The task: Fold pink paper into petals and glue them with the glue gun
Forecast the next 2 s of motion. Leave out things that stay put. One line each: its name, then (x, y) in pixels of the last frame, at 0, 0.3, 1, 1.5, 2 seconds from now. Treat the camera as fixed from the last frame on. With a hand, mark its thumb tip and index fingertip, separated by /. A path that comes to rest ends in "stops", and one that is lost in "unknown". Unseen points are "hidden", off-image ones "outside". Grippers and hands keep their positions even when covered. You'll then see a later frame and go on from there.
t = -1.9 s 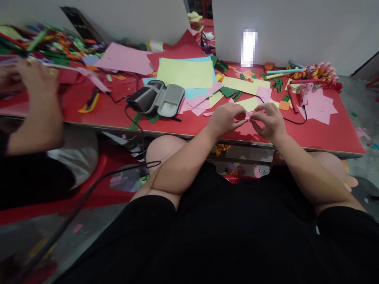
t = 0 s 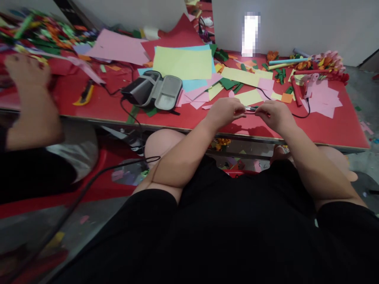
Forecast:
folded pink paper piece: (246, 110) (245, 105) (243, 93) (249, 111) (249, 110)
left hand: (245, 115)/(244, 115) (242, 117)/(240, 116) (238, 98)/(236, 98) (254, 111)/(251, 114) (252, 112)/(252, 112)
right hand: (255, 113)/(252, 115) (254, 117)/(251, 118) (251, 112)/(253, 102) (251, 112)/(256, 108) (251, 112)/(255, 108)

